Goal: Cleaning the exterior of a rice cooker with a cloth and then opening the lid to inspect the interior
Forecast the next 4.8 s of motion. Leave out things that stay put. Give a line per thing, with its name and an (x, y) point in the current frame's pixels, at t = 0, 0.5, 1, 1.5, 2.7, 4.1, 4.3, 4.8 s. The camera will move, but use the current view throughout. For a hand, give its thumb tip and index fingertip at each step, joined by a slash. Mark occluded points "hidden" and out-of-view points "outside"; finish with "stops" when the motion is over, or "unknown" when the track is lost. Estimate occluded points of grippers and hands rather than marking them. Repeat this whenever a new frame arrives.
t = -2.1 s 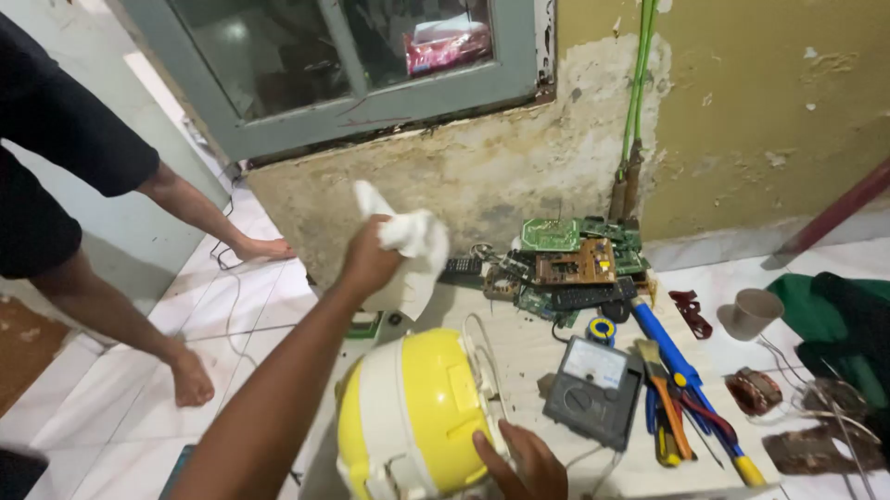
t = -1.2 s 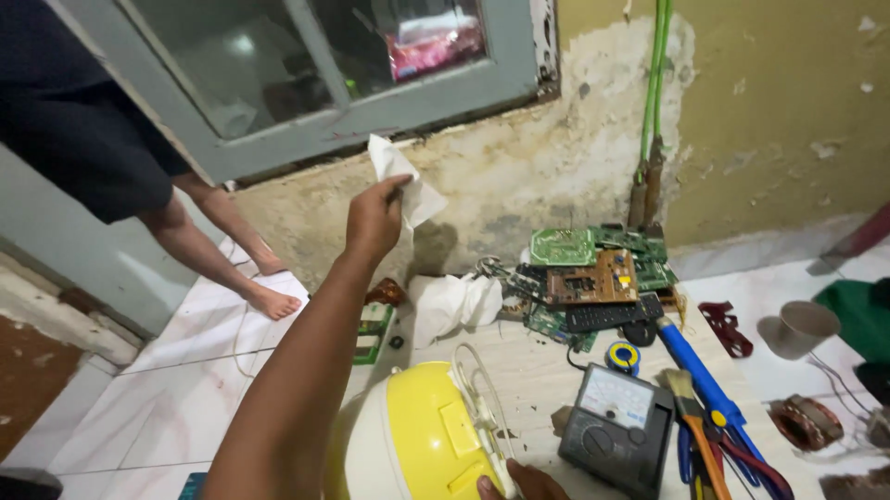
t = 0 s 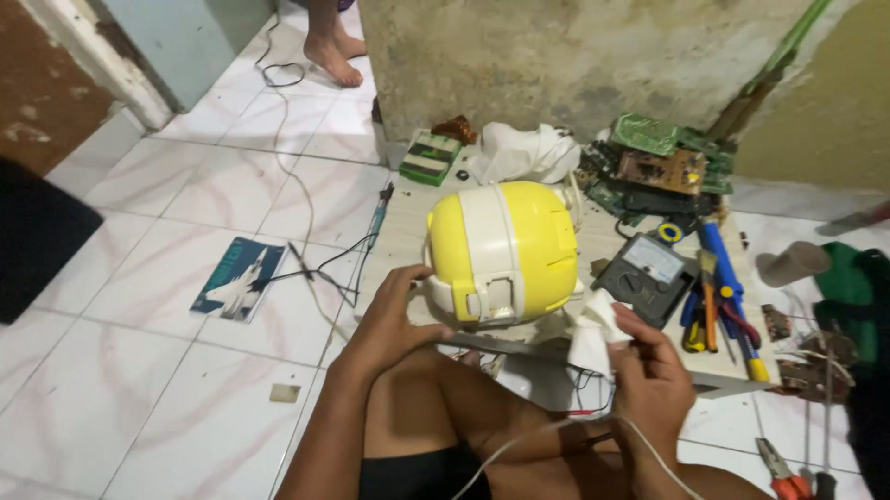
small white wiping tissue: (595, 331) (548, 228) (551, 285) (525, 284) (526, 299) (533, 299) (528, 300) (534, 317)
left hand: (448, 335)/(431, 272) (454, 306)/(434, 259) (459, 309)/(436, 264) (461, 311)/(439, 269) (460, 309)/(443, 265) (488, 329)/(462, 293) stops
right hand: (616, 346)/(617, 324) (550, 247)/(536, 218) (569, 302)/(566, 290) (519, 308)/(510, 287) (541, 302)/(544, 291) (542, 298)/(531, 279) (541, 297)/(537, 294) (546, 310)/(545, 304)

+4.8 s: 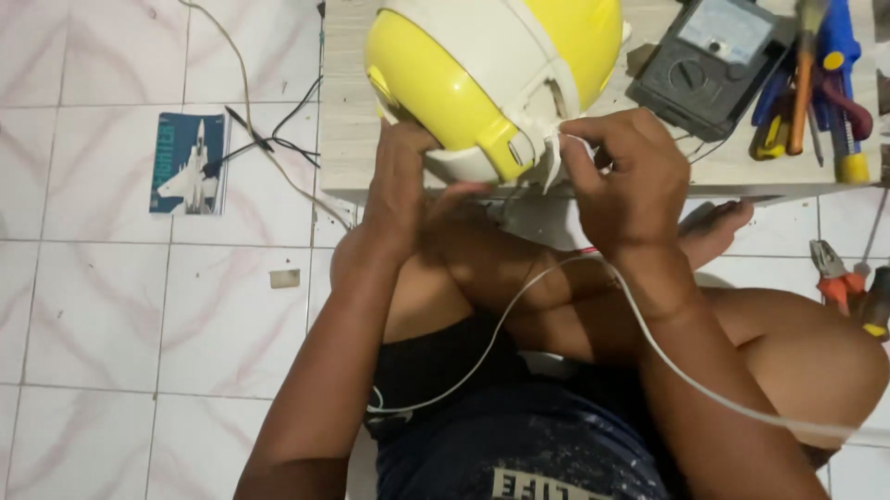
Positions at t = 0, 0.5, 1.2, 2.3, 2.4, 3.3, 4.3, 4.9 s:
yellow and white rice cooker: (487, 76) (486, 98) (489, 61) (494, 41) (493, 50) (497, 57) (491, 56) (497, 61)
small white wiping tissue: (551, 150) (543, 172) (538, 122) (544, 132) (544, 136) (602, 144) (580, 135) (555, 151)
left hand: (481, 182)/(437, 139) (476, 187)/(438, 143) (477, 181)/(435, 147) (475, 183)/(435, 148) (474, 186)/(433, 153) (474, 191)/(432, 152) (470, 190)/(429, 148) (473, 195)/(431, 156)
right hand: (569, 137)/(567, 127) (558, 150)/(551, 138) (551, 111)/(550, 99) (558, 124)/(543, 112) (560, 131)/(536, 121) (609, 158)/(609, 125) (594, 149)/(588, 131) (573, 161)/(555, 134)

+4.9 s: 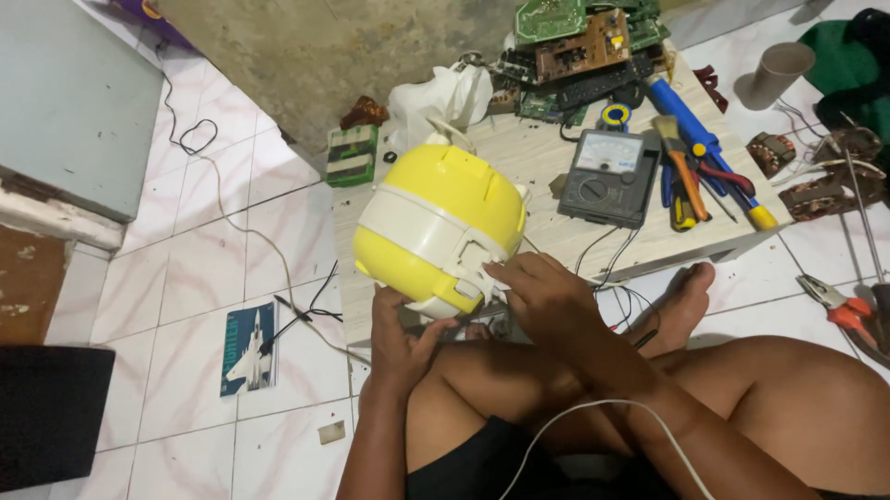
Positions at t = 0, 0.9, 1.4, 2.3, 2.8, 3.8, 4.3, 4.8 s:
small white wiping tissue: (492, 278) (501, 265) (497, 289) (519, 238) (474, 230) (535, 258) (469, 272) (487, 270)
right hand: (509, 281)/(488, 267) (511, 271)/(495, 268) (512, 293)/(499, 296) (531, 244)/(520, 222) (495, 237)/(474, 228) (545, 263)/(534, 255) (485, 276)/(467, 259) (507, 270)/(484, 266)

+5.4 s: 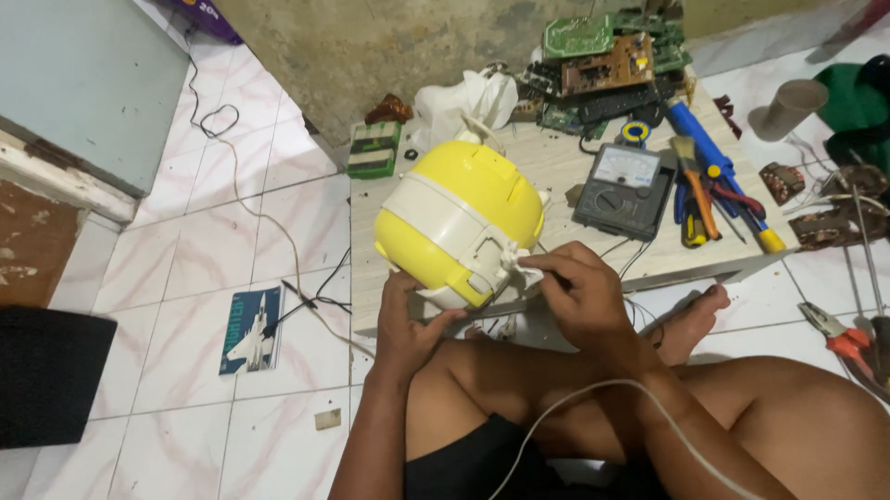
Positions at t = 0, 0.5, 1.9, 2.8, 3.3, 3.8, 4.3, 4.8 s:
yellow and white rice cooker: (458, 224) (461, 227) (470, 255) (459, 230) (452, 218) (455, 215) (450, 221) (466, 218)
small white wiping tissue: (517, 264) (513, 286) hidden (562, 232) (624, 238) (604, 241) (614, 234) (629, 219)
left hand: (461, 311)/(422, 289) (464, 317)/(427, 295) (479, 341)/(474, 314) (454, 321)/(422, 286) (432, 298)/(404, 267) (410, 281)/(390, 251) (396, 248)/(403, 247) (411, 177)/(408, 145)
right hand: (543, 272)/(523, 257) (524, 285)/(510, 276) (457, 257)/(432, 245) (576, 240)/(588, 213) (621, 255)/(634, 240) (616, 249)/(616, 235) (624, 243)/(623, 230) (639, 229)/(638, 221)

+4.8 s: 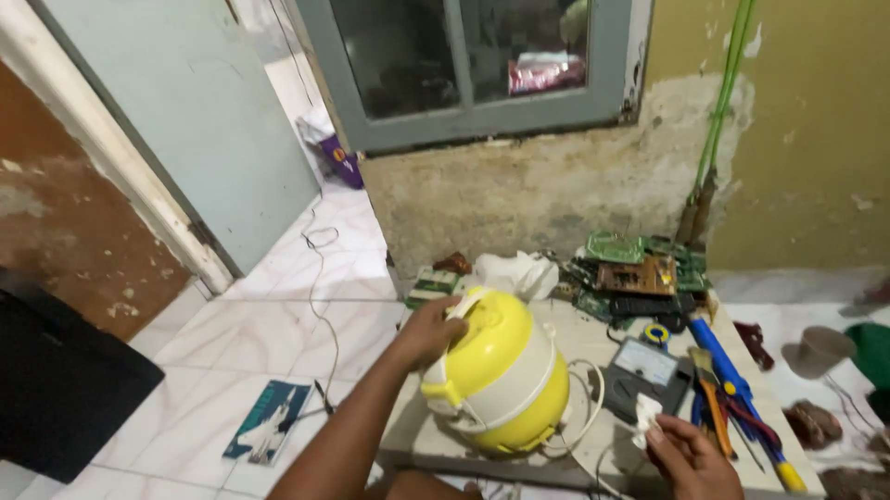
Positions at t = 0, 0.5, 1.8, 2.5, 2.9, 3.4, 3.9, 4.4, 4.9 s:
yellow and white rice cooker: (498, 372) (515, 379) (524, 382) (550, 398) (555, 384) (554, 384) (541, 381) (546, 384) (532, 380)
small white wiping tissue: (645, 417) (545, 422) (536, 441) (558, 342) hidden hidden hidden hidden hidden
left hand: (462, 326)/(466, 301) (517, 321)/(502, 296) (541, 340)/(524, 309) (541, 317)/(529, 344) (508, 314)/(521, 321) (494, 312)/(518, 324) (480, 308)/(501, 319) (474, 313)/(493, 317) (475, 302)/(501, 306)
right hand: (654, 429)/(655, 422) (550, 439)/(551, 426) (554, 442)/(552, 434) (584, 344)/(577, 337) (510, 378)/(505, 380) (532, 343)/(534, 334) (498, 349)/(500, 317) (519, 348)/(516, 340) (556, 352)/(559, 342)

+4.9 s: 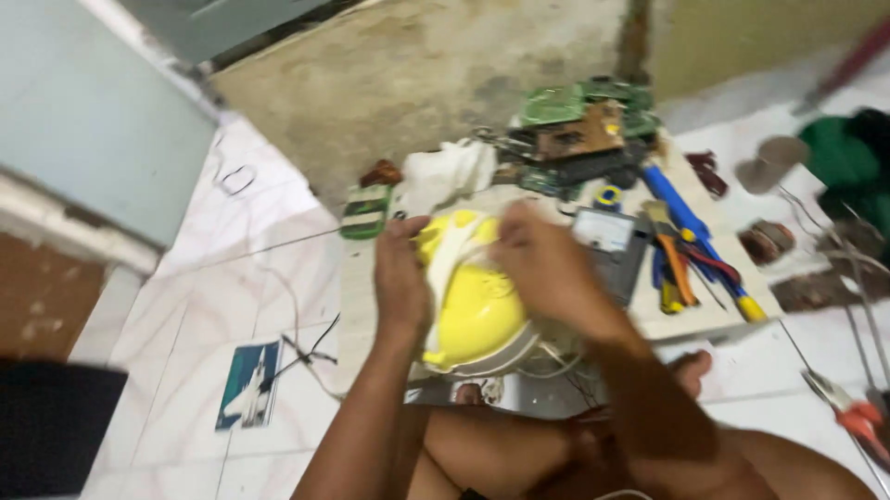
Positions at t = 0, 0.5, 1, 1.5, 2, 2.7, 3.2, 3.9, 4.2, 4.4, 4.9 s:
yellow and white rice cooker: (476, 294) (465, 296) (448, 301) (442, 301) (440, 309) (460, 297) (472, 289) (471, 285) (470, 299) stops
small white wiping tissue: hidden (522, 232) hidden hidden hidden hidden (435, 306) (428, 281) (424, 268) (422, 260) hidden
left hand: (386, 226)/(423, 219) (385, 226)/(426, 222) (379, 226)/(421, 221) (369, 230)/(412, 220) (371, 232)/(407, 227) (402, 293)/(413, 277) (403, 284)/(414, 284) (416, 249)/(407, 225) (421, 265)/(428, 256) (424, 260)/(423, 252) (411, 290)/(415, 286)
right hand: (497, 255)/(500, 240) (516, 255)/(519, 230) (470, 262)/(474, 257) (466, 286)/(460, 270) (460, 308)/(443, 301) (506, 377)/(536, 302) (524, 367)/(553, 297) (525, 359)/(551, 299) (519, 364)/(540, 301) stops

